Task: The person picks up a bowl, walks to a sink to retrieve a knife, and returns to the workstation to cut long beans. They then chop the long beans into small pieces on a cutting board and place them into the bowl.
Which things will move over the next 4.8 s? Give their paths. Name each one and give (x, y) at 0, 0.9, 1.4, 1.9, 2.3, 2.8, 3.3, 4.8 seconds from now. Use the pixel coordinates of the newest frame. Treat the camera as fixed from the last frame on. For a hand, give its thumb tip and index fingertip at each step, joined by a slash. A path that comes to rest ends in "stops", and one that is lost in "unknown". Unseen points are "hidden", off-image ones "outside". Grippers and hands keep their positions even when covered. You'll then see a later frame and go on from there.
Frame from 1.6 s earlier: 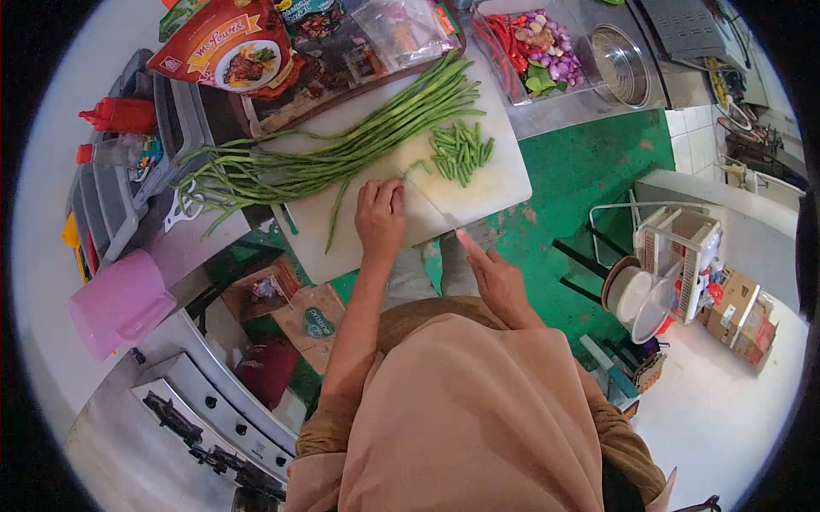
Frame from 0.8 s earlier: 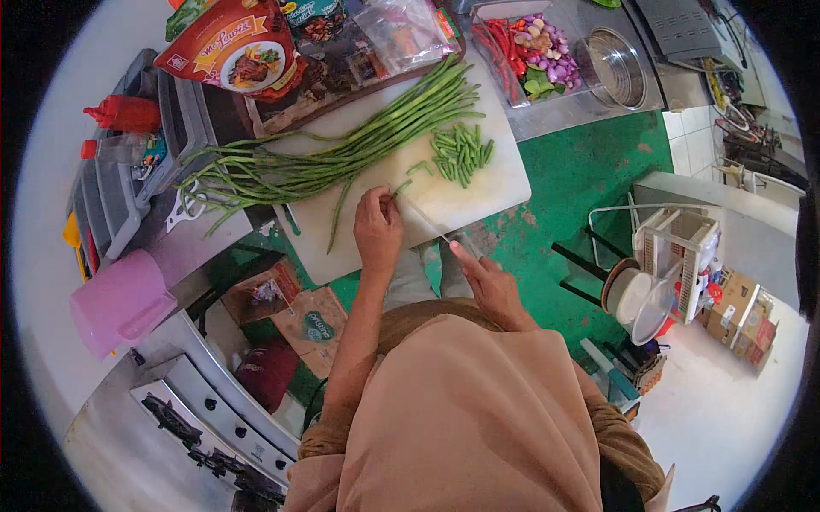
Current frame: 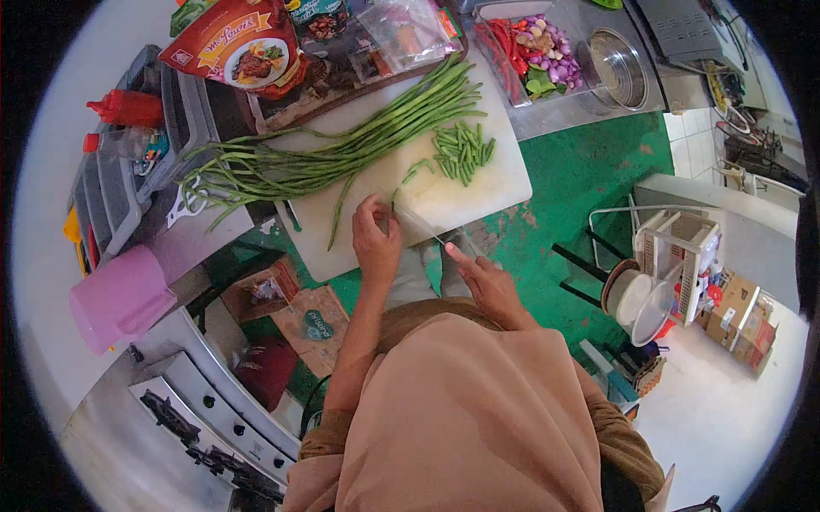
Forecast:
grey kitchen knife: (427, 230) (421, 225) (460, 199) (440, 198) (410, 231) (384, 213) (411, 200) (411, 200)
left hand: (390, 218)/(376, 197) (389, 210)/(373, 188) (391, 215)/(373, 191) (244, 322)/(238, 321) (238, 327)/(233, 329) (301, 272)/(280, 262) (527, 257)/(516, 232) (416, 224)/(407, 201)
right hand: (463, 273)/(451, 245) (460, 268)/(447, 238) (486, 255)/(481, 227) (468, 254)/(458, 228) (454, 257)/(447, 230) (446, 221)/(438, 209) (554, 299)/(563, 288) (628, 122)/(630, 125)

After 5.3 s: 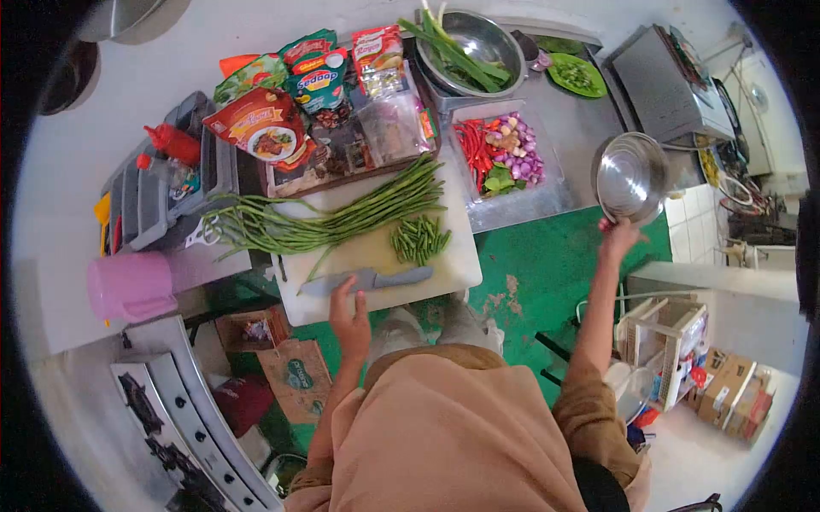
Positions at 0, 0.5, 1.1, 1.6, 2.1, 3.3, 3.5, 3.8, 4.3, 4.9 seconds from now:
grey kitchen knife: (365, 279) (365, 279) (342, 277) (354, 183) (362, 182) stops
shallow ribbed steel bowl: (632, 179) (401, 322) (366, 397) (407, 346) (424, 323) (423, 313) (418, 317) (409, 315) (396, 326) (459, 322)
pile of chopped long bean pieces: (419, 239) (419, 239) (419, 239) (419, 239) (405, 249) (405, 327) (414, 321) (405, 321) (393, 334) (438, 338)
left hand: (364, 292)/(358, 280) (394, 356)/(389, 346) (373, 425)/(367, 417) (388, 371)/(381, 359) (406, 348)/(391, 332) (400, 333)/(389, 320) (397, 337)/(386, 322) (389, 341)/(375, 325) (380, 353)/(366, 338) (405, 362)/(388, 329)
right hand: (619, 214)/(618, 208) (458, 306)/(453, 280) (394, 280)/(390, 273) (392, 210)/(392, 196) (404, 275)/(401, 240) (411, 332)/(396, 324) (402, 316)/(389, 307) (372, 272)/(364, 261) (410, 343)/(399, 337) (504, 328)/(504, 317)

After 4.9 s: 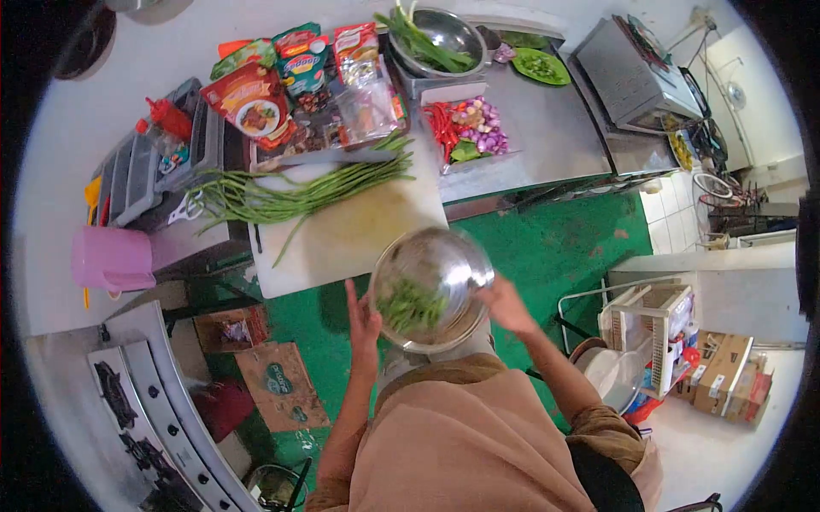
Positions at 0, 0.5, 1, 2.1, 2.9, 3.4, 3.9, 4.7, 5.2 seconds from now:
grey kitchen knife: (338, 156) (338, 156) (338, 156) (439, 164) (452, 173) (461, 180) (461, 186) (405, 191) (427, 181)
shallow ribbed steel bowl: (432, 289) (564, 142) (553, 134) stops
pile of chopped long bean pieces: (411, 307) (550, 145) (540, 131) stops
a few long bean strands: hidden hidden hidden hidden hidden (362, 165) (262, 133) (106, 102) (110, 197)
left hand: (372, 310)/(357, 283) (339, 208)/(334, 195) (338, 183)/(334, 169) (356, 168)/(345, 165) (377, 154)/(375, 144) (379, 157)/(373, 151) (239, 107)/(231, 110) unknown
right hand: (477, 288)/(478, 281) (581, 166)/(576, 171) (544, 132)/(543, 133) (439, 205)/(440, 207) (455, 214)/(457, 215) (465, 218)/(466, 218) (465, 225)/(466, 224) (416, 232)/(421, 224) (430, 219)/(434, 214)

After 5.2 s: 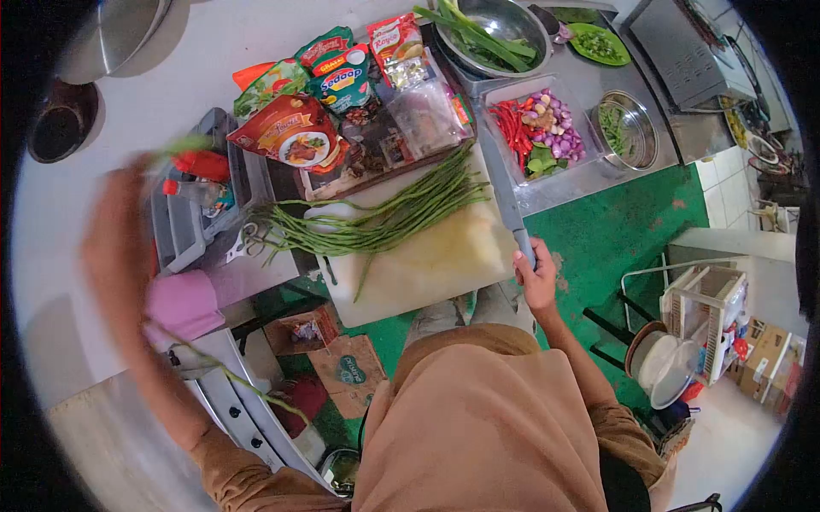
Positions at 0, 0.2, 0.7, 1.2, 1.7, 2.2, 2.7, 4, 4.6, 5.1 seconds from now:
grey kitchen knife: (507, 205) (520, 213) (510, 262) (507, 263) (507, 267) (502, 267) (500, 265) (459, 205) (470, 243) (293, 316)
a few long bean strands: (173, 335) (328, 267) (405, 269) (411, 272) (415, 269) (416, 267) (417, 267) (409, 274) (403, 279) (414, 305)
left hand: (126, 208)/(136, 161) (386, 235)/(396, 220) (464, 240)/(461, 225) (464, 242)/(463, 230) (473, 240)/(471, 229) (469, 243)/(474, 230) (468, 243)/(473, 231) (457, 244)/(454, 233) (454, 246)/(449, 233) (464, 246)/(462, 236)
right hand: (516, 251)/(518, 242) (526, 257)/(527, 249) (522, 303)/(528, 291) (517, 307)/(523, 283) (515, 309)/(520, 283) (513, 314)/(514, 284) (508, 306)/(509, 275) (495, 241)/(497, 231) (468, 250)/(471, 240) (308, 326)/(304, 315)

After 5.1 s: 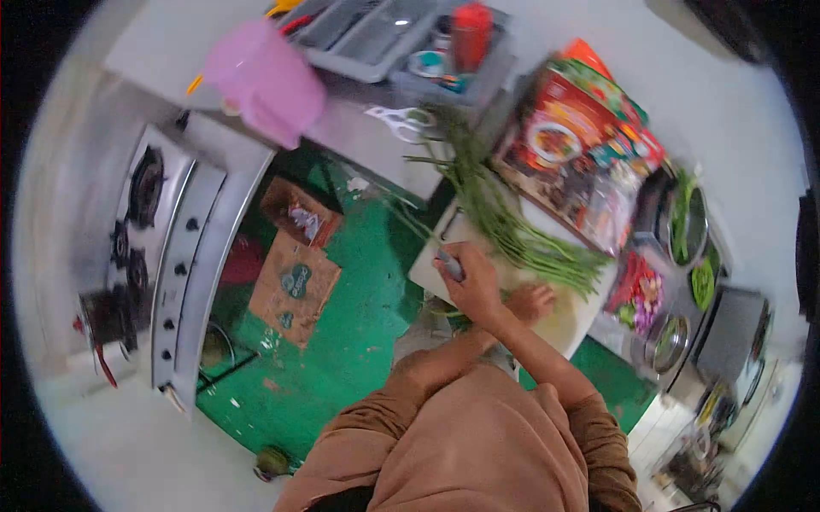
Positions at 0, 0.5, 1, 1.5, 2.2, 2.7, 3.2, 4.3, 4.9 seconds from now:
grey kitchen knife: (430, 241) (243, 192) (418, 222) (556, 333) (546, 346) (546, 344) (546, 343) (575, 349) (558, 355)
a few long bean strands: (464, 311) (451, 310) (433, 308) (503, 296) (496, 290) (505, 279) (512, 263) (515, 266) (504, 286)
left hand: (545, 313)/(549, 306) (524, 343)/(526, 330) (512, 327)/(520, 318) (551, 310)/(553, 302) (522, 312)/(529, 295) (498, 288)/(515, 281) (510, 272)/(525, 261) (522, 279)/(525, 263) (530, 309)/(546, 299)
right hand: (435, 263)/(444, 252) (269, 225)/(269, 209) (431, 269)/(442, 258) (535, 369)/(556, 353) (529, 373)/(548, 356) (527, 374)/(547, 358) (526, 375)/(545, 357) (550, 381)/(566, 370) (533, 384)/(552, 373)

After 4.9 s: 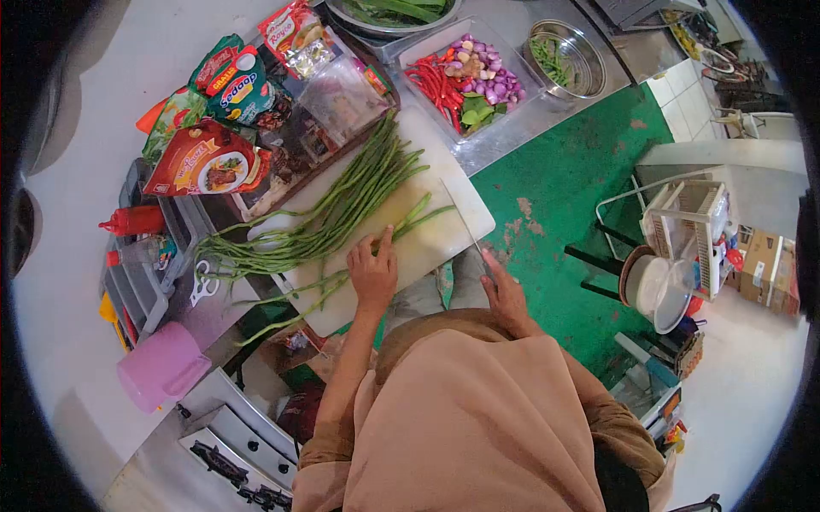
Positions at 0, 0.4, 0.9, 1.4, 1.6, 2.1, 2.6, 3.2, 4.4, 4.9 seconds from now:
grey kitchen knife: (470, 233) (465, 231) (465, 225) (467, 228) (460, 235) (455, 242) (450, 235) (441, 249) (435, 252) (429, 255)
a few long bean strands: (346, 275) (354, 264) (357, 261) (361, 259) (360, 259) (359, 260) (357, 263) (351, 272) (345, 279) (342, 280)
left hand: (393, 248)/(388, 227) (413, 228)/(411, 208) (417, 215)/(420, 204) (424, 219)/(425, 202) (424, 218)/(418, 208) (422, 220)/(419, 212) (416, 225)/(417, 216) (412, 229)/(403, 222) (400, 237)/(392, 230) (393, 244)/(385, 238)
right hand: (484, 280)/(485, 252) (483, 274)/(482, 245) (487, 269)/(482, 240) (489, 270)/(483, 243) (484, 279)/(480, 251) (475, 287)/(470, 256) (475, 280)/(466, 249) (468, 292)/(457, 262) (460, 294)/(449, 265) (457, 299)/(445, 270)

